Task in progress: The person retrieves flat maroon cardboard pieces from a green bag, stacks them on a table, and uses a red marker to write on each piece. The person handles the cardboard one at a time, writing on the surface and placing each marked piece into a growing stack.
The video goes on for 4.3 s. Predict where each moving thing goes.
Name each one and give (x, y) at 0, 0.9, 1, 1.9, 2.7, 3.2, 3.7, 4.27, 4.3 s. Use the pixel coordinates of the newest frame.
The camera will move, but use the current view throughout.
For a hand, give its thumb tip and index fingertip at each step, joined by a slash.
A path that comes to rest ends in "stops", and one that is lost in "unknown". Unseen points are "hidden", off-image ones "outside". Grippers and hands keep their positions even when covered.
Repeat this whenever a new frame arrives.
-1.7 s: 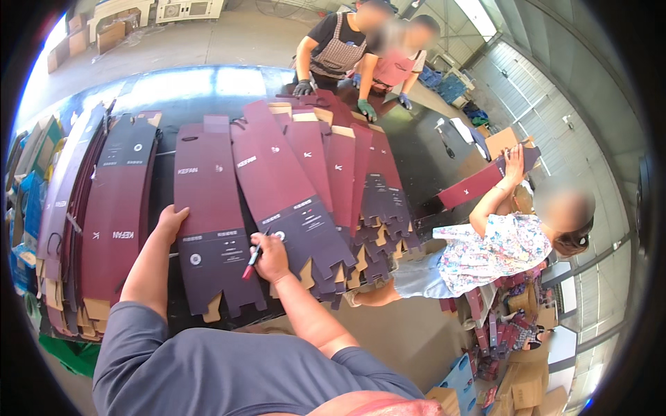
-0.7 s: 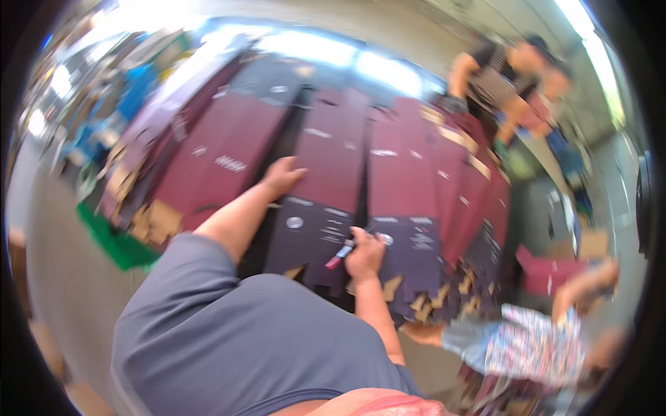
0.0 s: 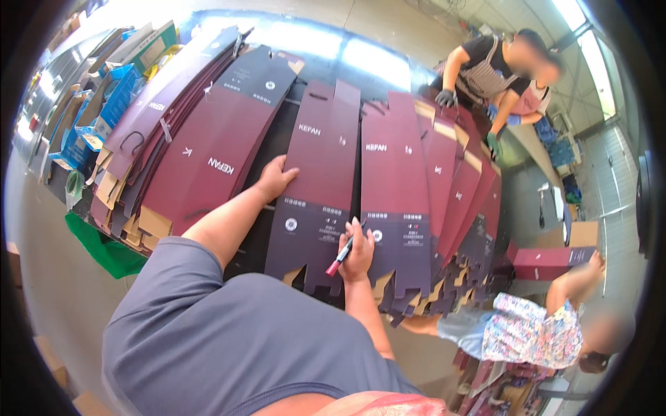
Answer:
red-capped marker: (343, 253) (369, 247) (367, 242) (389, 241) (366, 216) (363, 217) (349, 225) (420, 240) (405, 238)
flat maroon cardboard box: (321, 185) (317, 188) (316, 187) (308, 176) (321, 181) (321, 182) (325, 179) (404, 203) (403, 202)
left hand: (299, 170)/(298, 160) (301, 169)/(296, 161) (301, 168)/(296, 160) (309, 143)/(305, 132) (303, 208)/(293, 184) (303, 208)/(294, 184) (307, 206)/(294, 182) (253, 168)/(226, 126) (255, 169)/(229, 127)
right hand: (344, 235)/(356, 219) (348, 234)/(350, 229) (347, 229)/(349, 226) (376, 221)/(377, 217) (346, 207)/(347, 207) (341, 209)/(345, 207) (351, 218)/(360, 206) (425, 230)/(439, 222) (411, 229)/(425, 219)

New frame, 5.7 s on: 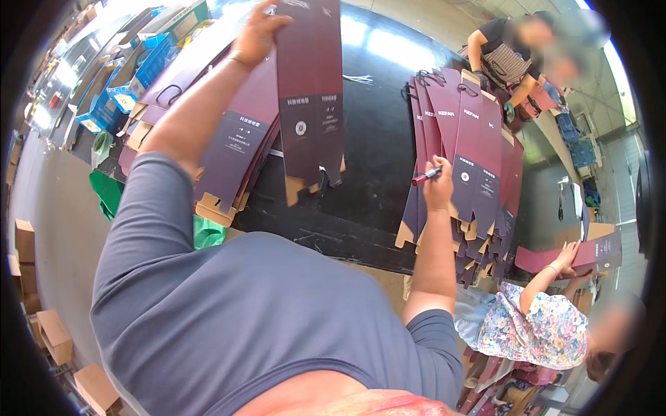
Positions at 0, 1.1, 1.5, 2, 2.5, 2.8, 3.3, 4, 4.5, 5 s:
red-capped marker: (429, 175) (398, 208) (394, 205) (444, 227) (410, 205) (406, 205) (416, 208) (386, 205) (416, 188) (395, 188)
flat maroon cardboard box: (310, 83) (352, 161) (351, 161) (376, 154) (376, 157) (375, 157) (374, 155) (440, 174) stops
flat maroon cardboard box: (246, 112) (246, 112) (246, 112) (246, 112) (246, 112) (246, 112) (246, 112) (246, 107) (355, 149) (351, 151)
left hand: (287, 19)/(285, 2) (327, 150)/(324, 134) (326, 147)/(324, 132) (353, 160)/(355, 135) (348, 177)/(348, 153) (349, 176)/(349, 153) (350, 175)/(342, 144) (284, 109)/(274, 91) (370, 120)/(353, 107) (337, 178)/(327, 148)
right hand: (427, 163)/(436, 159) (377, 196)/(379, 194) (377, 191)/(380, 190) (436, 208)/(438, 203) (392, 193)/(394, 191) (387, 192)/(392, 190) (409, 188)/(413, 184) (383, 190)/(383, 179) (414, 168)/(419, 159) (387, 172)/(400, 161)

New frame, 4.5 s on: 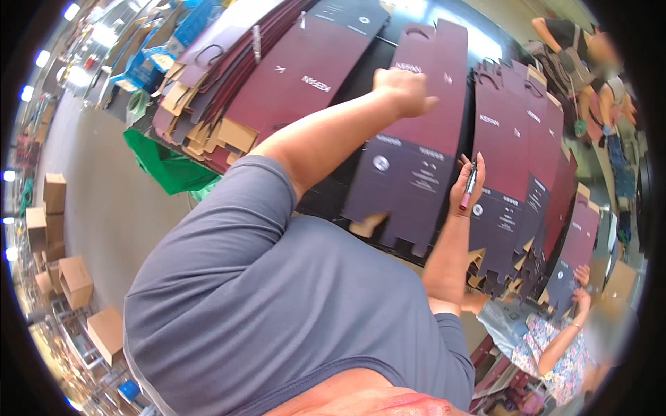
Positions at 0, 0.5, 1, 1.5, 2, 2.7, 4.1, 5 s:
red-capped marker: (469, 185) (448, 182) (444, 188) (442, 185) (459, 185) (450, 193) (508, 222) (516, 256)
flat maroon cardboard box: (414, 133) (406, 133) (407, 133) (409, 133) (432, 138) (416, 142) (513, 172) (504, 177)
flat maroon cardboard box: (307, 71) (307, 71) (307, 71) (307, 71) (307, 71) (307, 71) (305, 69) (388, 75)
left hand: (432, 103)/(414, 84) (388, 159)/(381, 125) unknown
right hand: (471, 163)/(477, 154) (442, 163)/(458, 153) (428, 170)/(432, 167) (423, 168)/(429, 167) (459, 166)/(454, 161) (430, 178)/(433, 176) (513, 210)/(533, 213) (526, 240)/(535, 244)

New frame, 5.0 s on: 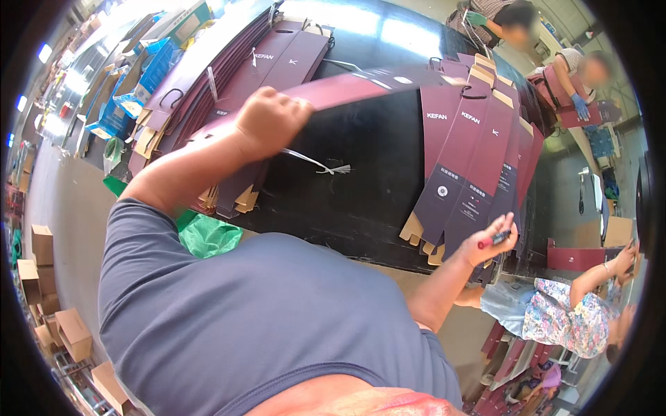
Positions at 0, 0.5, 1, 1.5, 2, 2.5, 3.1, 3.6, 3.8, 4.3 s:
red-capped marker: (494, 239) (495, 262) (388, 196) (416, 193) (411, 187) (412, 187) (436, 204) (407, 196) (405, 195) (420, 196)
flat maroon cardboard box: (328, 94) (361, 112) (366, 141) (362, 138) (363, 139) (363, 140) (362, 143) stops
left hand: (294, 118)/(300, 108) (329, 77)/(308, 58) (345, 193)/(339, 161) (340, 168)/(332, 164) (340, 171)/(328, 167) (338, 172)/(326, 166) (343, 178)/(332, 145) (351, 185)/(336, 152) (351, 184)/(336, 153) (351, 172)/(335, 138)
right hand: (501, 222)/(512, 223) (502, 240)/(503, 231) (385, 178)/(395, 170) (402, 178)/(400, 172) (389, 173)/(392, 173) (392, 171)/(396, 170) (421, 187)/(423, 182) (386, 181)/(392, 180) (384, 180)/(390, 179) (405, 179)/(408, 177)

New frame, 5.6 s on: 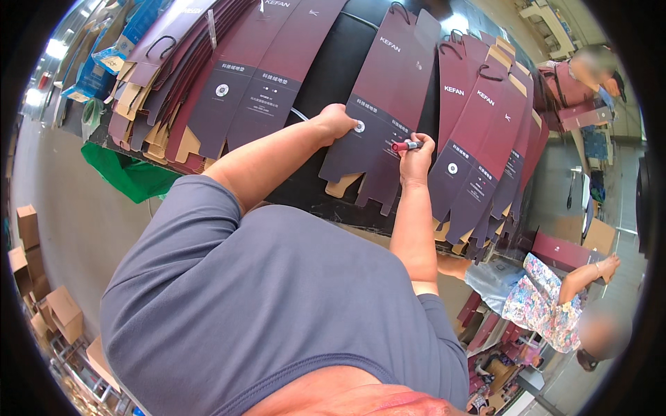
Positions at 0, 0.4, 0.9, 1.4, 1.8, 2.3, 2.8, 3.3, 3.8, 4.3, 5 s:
red-capped marker: (408, 146) (476, 199) (438, 184) (376, 124) (423, 175) (420, 163) (417, 162) (466, 188) (429, 175) (426, 176) (481, 192)
flat maroon cardboard box: (385, 106) (423, 110) (492, 151) (492, 151) (492, 151) (492, 151) (492, 151) (492, 151) (492, 151) (492, 151) hidden
flat maroon cardboard box: (262, 64) (262, 64) (260, 62) (322, 72) (393, 98) (376, 109) (374, 111) (397, 113) (385, 123) (384, 122) (469, 134)
left hand: (359, 122)/(355, 121) (393, 132)/(400, 131) (336, 80)/(319, 42) (371, 87)/(369, 75) (354, 105)/(348, 98) (346, 117)/(334, 112) (348, 119)/(334, 114) (394, 91)/(390, 71) (351, 134)/(342, 103) (352, 134)/(343, 105) (351, 99)/(339, 60)
right hand: (409, 140)/(417, 135) (490, 183)/(499, 178) (448, 165)/(458, 157) (358, 113)/(370, 107) (408, 154)/(421, 149) (404, 146)/(404, 142) (398, 146)/(400, 146) (465, 168)/(465, 163) (410, 158)/(411, 158) (413, 156)/(418, 153) (495, 178)/(498, 169)

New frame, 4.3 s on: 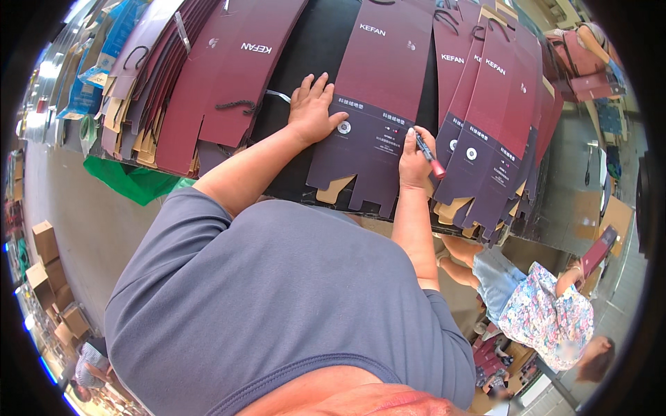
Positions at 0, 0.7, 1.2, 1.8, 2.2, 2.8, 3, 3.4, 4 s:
red-capped marker: (428, 154) (490, 170) (462, 148) (482, 169) (414, 127) (403, 126) (407, 124) (490, 159) (418, 119)
flat maroon cardboard box: (377, 99) (473, 106) (489, 117) (482, 118) stops
flat maroon cardboard box: (248, 42) (248, 42) (255, 21) (327, 62) (348, 79) (343, 79) (342, 77) (351, 76) hidden
left hand: (343, 115)/(330, 84) (336, 78)/(318, 38) (246, 47)/(244, 37) (294, 11)/(264, 9) (322, 114)/(298, 73) (320, 114)/(305, 79) (318, 101)/(297, 73) (354, 98)/(360, 71) unknown
right hand: (411, 133)/(417, 129) (505, 154)/(507, 144) (471, 122)/(474, 112) (481, 141)/(482, 134) (391, 110)/(391, 103) (380, 113)/(382, 112) (386, 108)/(387, 106) (493, 138)/(487, 129) (396, 109)/(397, 106)

